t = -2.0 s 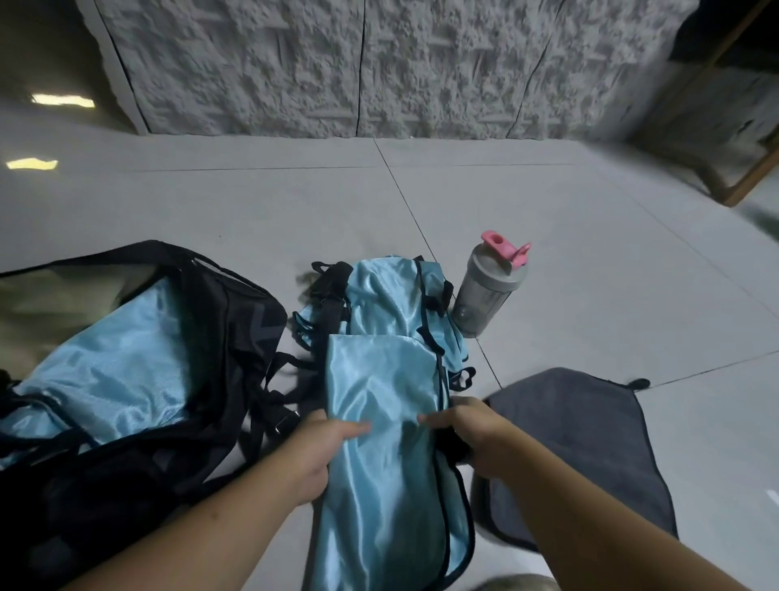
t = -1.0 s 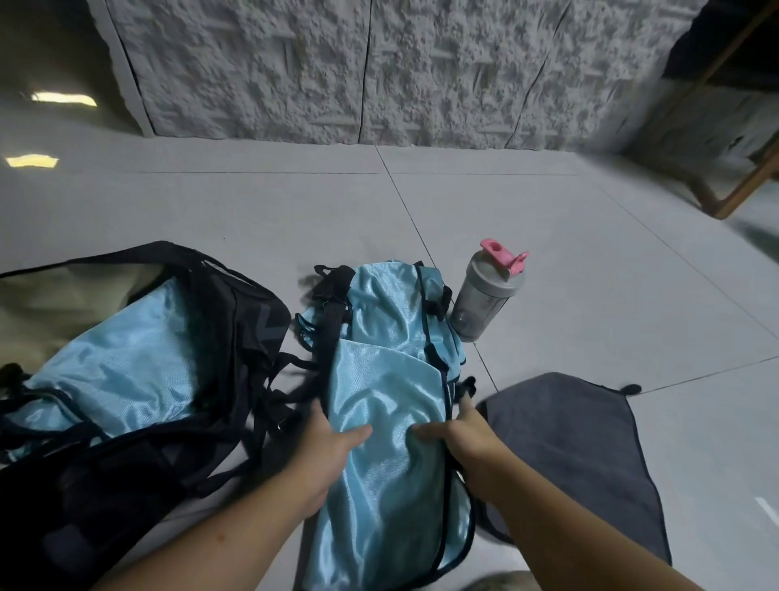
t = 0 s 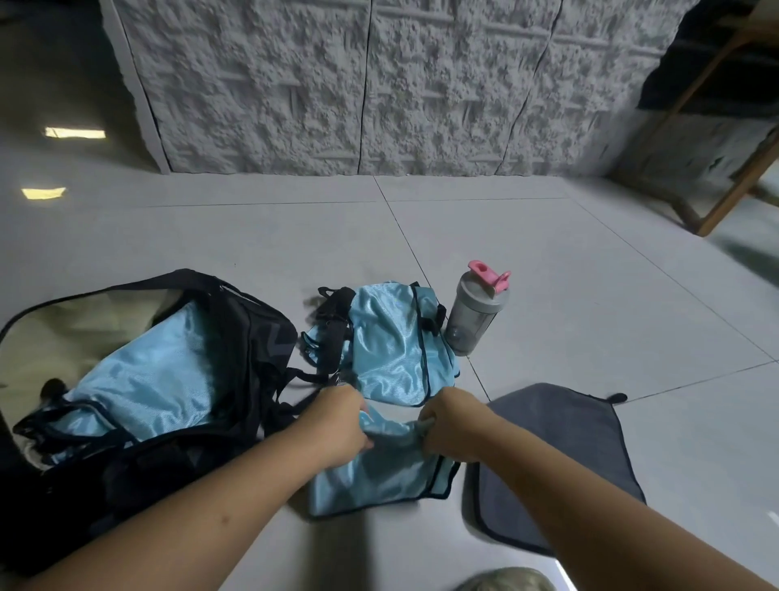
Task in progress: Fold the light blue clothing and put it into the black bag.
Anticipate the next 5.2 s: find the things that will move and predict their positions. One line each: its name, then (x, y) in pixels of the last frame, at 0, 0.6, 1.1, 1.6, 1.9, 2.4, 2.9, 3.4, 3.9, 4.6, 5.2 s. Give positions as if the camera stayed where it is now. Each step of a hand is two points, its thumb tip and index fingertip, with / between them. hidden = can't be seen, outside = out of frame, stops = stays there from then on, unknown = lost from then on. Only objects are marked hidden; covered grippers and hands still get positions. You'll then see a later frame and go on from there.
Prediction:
light blue satin vest with black trim: (385, 463) (383, 443) (381, 468) (384, 442) (327, 354) (137, 367) (158, 382) (154, 388) (148, 381) (143, 386) (143, 386)
left hand: (374, 437)/(370, 417) (340, 524)/(348, 494) (362, 457)/(330, 457) (367, 443)/(349, 431) (305, 364)/(288, 348) (130, 380)/(122, 378) (118, 412)/(76, 403) (157, 396)/(144, 355) (137, 435)/(126, 369) (338, 356)/(340, 347) (383, 379)/(375, 378)
right hand: (439, 437)/(438, 446) (417, 485)/(410, 472) (393, 469)/(427, 466) (414, 444)/(414, 439) (367, 346)/(360, 334) (173, 312)/(166, 309) (198, 339)/(199, 334) (184, 354)/(176, 332) (195, 380)/(192, 344) (351, 338)/(351, 320) (417, 371)/(436, 371)

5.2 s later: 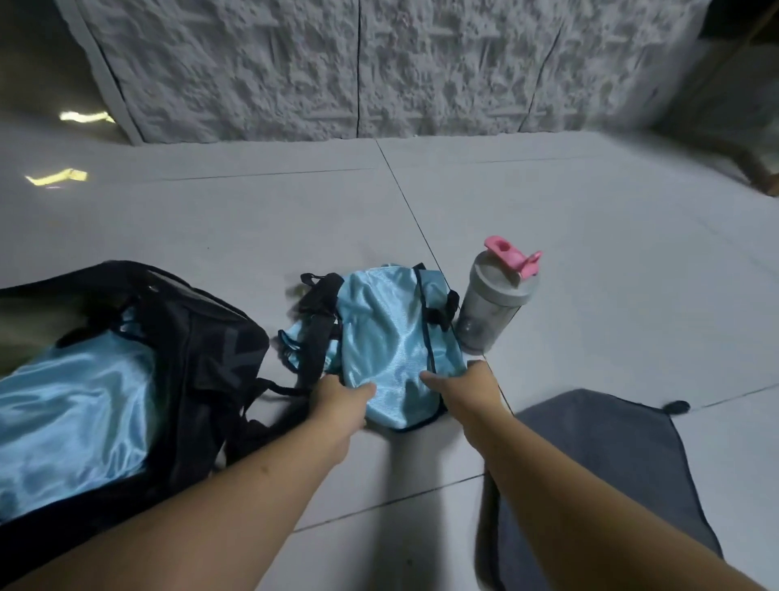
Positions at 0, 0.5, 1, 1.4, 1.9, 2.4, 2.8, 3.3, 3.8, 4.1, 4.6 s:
light blue satin vest with black trim: (392, 346) (384, 394) (372, 458) (375, 450) (368, 456) (368, 504) (364, 523) (354, 550) outside outside (394, 507)
left hand: (377, 388)/(368, 386) (360, 461)/(358, 455) (335, 547)/(319, 553) (340, 516)/(338, 505) (316, 535)/(339, 531) outside outside outside outside outside (358, 415)/(348, 415)
right hand: (419, 379)/(444, 377) (426, 463)/(432, 464) (418, 567)/(426, 556) (394, 507)/(433, 489) (415, 549)/(405, 490) outside outside outside outside outside (433, 439)/(442, 440)

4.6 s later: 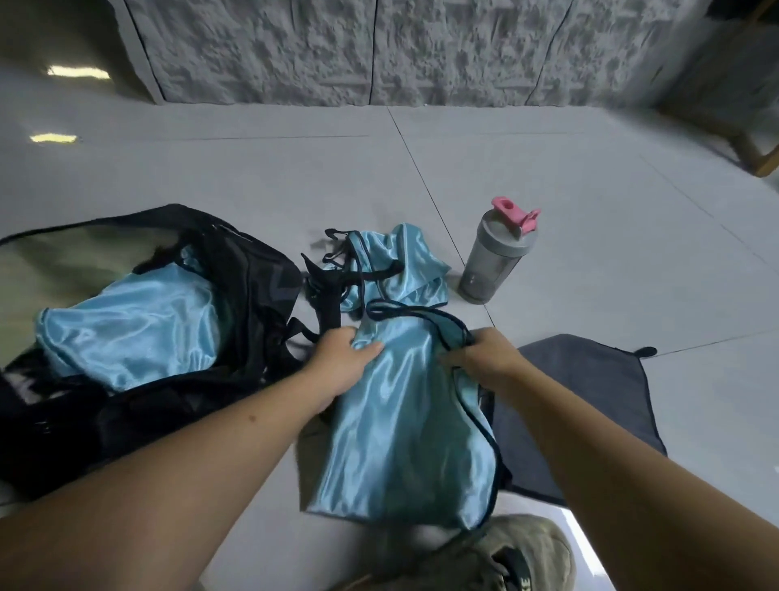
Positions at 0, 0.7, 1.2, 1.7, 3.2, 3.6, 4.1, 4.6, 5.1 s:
light blue satin vest with black trim: (408, 417) (400, 412) (387, 411) (394, 413) (407, 419) (379, 432) (371, 438) (313, 366) (126, 314)
left hand: (381, 341)/(371, 343) (389, 418)/(373, 366) (336, 391)/(309, 354) (375, 413)/(335, 401) (346, 408)/(346, 396) (341, 387)/(345, 385) (348, 425)/(345, 413) (274, 359)/(281, 341) (84, 326)/(92, 311)
right hand: (442, 361)/(449, 364) (410, 398)/(431, 359) (420, 398)/(431, 359) (426, 417)/(450, 419) (448, 420)/(442, 387) (421, 398)/(435, 406) (416, 418)/(421, 412) (394, 332)/(367, 316) (190, 255)/(190, 242)

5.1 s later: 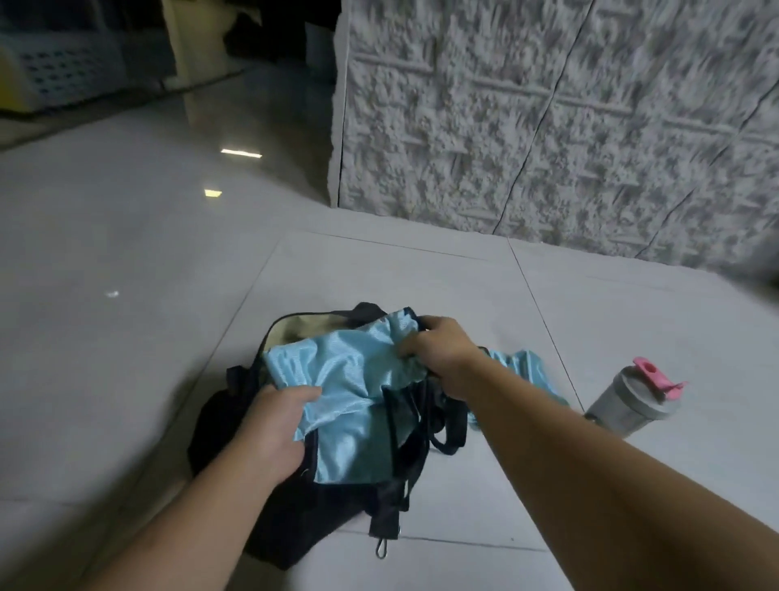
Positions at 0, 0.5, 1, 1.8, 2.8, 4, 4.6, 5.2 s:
light blue satin vest with black trim: (353, 392) (339, 393) (335, 387) (328, 397) stops
light blue satin vest with black trim: (526, 372) (526, 372) (526, 372) (526, 372) (520, 454) (512, 523) (512, 505) (560, 367)
left hand: (323, 394)/(322, 381) (312, 412)/(268, 365) (318, 433)/(332, 378) (364, 410)/(359, 370) (505, 454)/(479, 430) (507, 477)/(504, 463) (519, 437)/(511, 427) (573, 311)/(566, 274)
right hand: (403, 357)/(399, 345) (382, 352)/(383, 346) (338, 398)/(352, 361) (428, 388)/(414, 379) (511, 512)/(509, 514) (597, 515)/(569, 503) (580, 476)/(564, 451) (669, 341)/(661, 324)

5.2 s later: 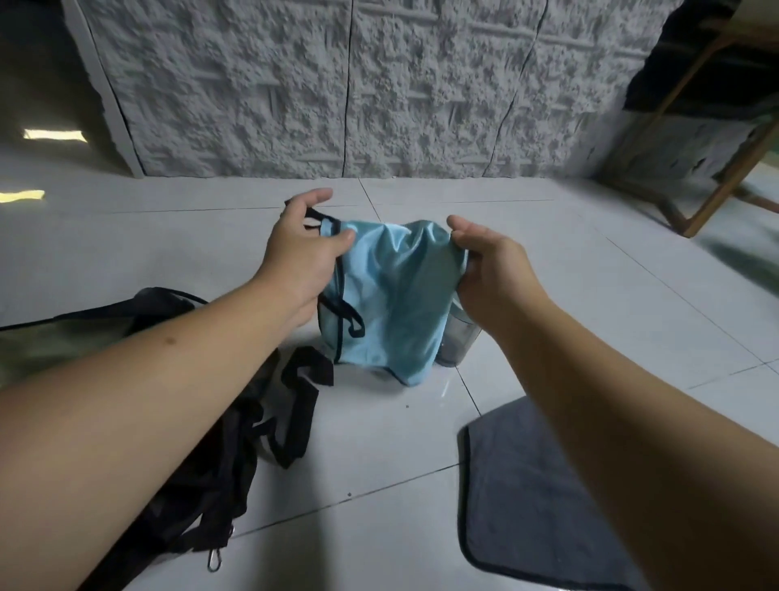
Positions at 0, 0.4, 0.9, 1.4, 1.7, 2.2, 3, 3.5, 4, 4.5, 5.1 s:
light blue satin vest with black trim: (387, 299) (380, 396) (377, 463) (374, 476) (381, 483) (376, 478) (387, 446) (379, 417) (376, 430) (396, 441) (412, 457)
left hand: (352, 235)/(334, 194) (339, 419)/(336, 392) (318, 534)/(325, 483) (314, 538)/(311, 513) outside/(330, 491) (293, 570)/(299, 569) (332, 434)/(322, 447) (346, 374)/(341, 381) (350, 465)/(336, 438) (315, 445)/(300, 411) (360, 437)/(336, 443)
right hand: (453, 244)/(442, 228) (426, 425)/(417, 420) (421, 516)/(436, 462) (429, 545)/(442, 491) (446, 535)/(464, 515) (444, 536)/(426, 502) (441, 465)/(439, 465) (429, 385)/(428, 395) (389, 432)/(411, 429) (434, 455)/(438, 451) (449, 480)/(443, 466)

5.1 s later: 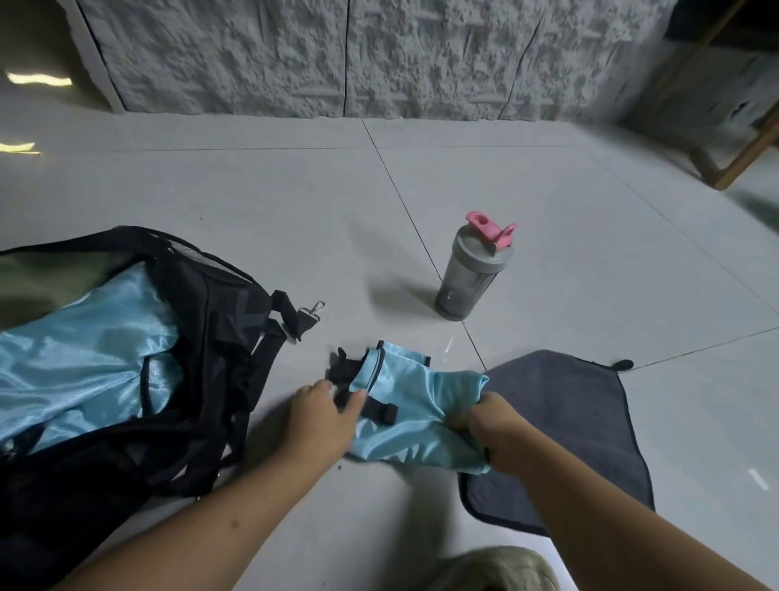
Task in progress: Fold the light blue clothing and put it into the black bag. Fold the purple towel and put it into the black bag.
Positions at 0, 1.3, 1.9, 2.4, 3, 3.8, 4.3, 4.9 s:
light blue satin vest with black trim: (414, 411) (102, 328) (50, 345) (18, 348) (48, 347) (50, 360) (49, 358) (16, 378)
left hand: (359, 390)/(334, 396) (63, 348)/(62, 303) (45, 371)/(48, 371) outside (46, 424)/(63, 333) (74, 423)/(64, 346) (74, 419)/(63, 344) (258, 397)/(257, 358)
right hand: (451, 434)/(446, 420) (248, 287)/(223, 265) (151, 287)/(139, 279) (116, 323)/(101, 291) (103, 351)/(110, 314) (104, 357)/(119, 320) (110, 360)/(115, 322) (316, 337)/(303, 297)

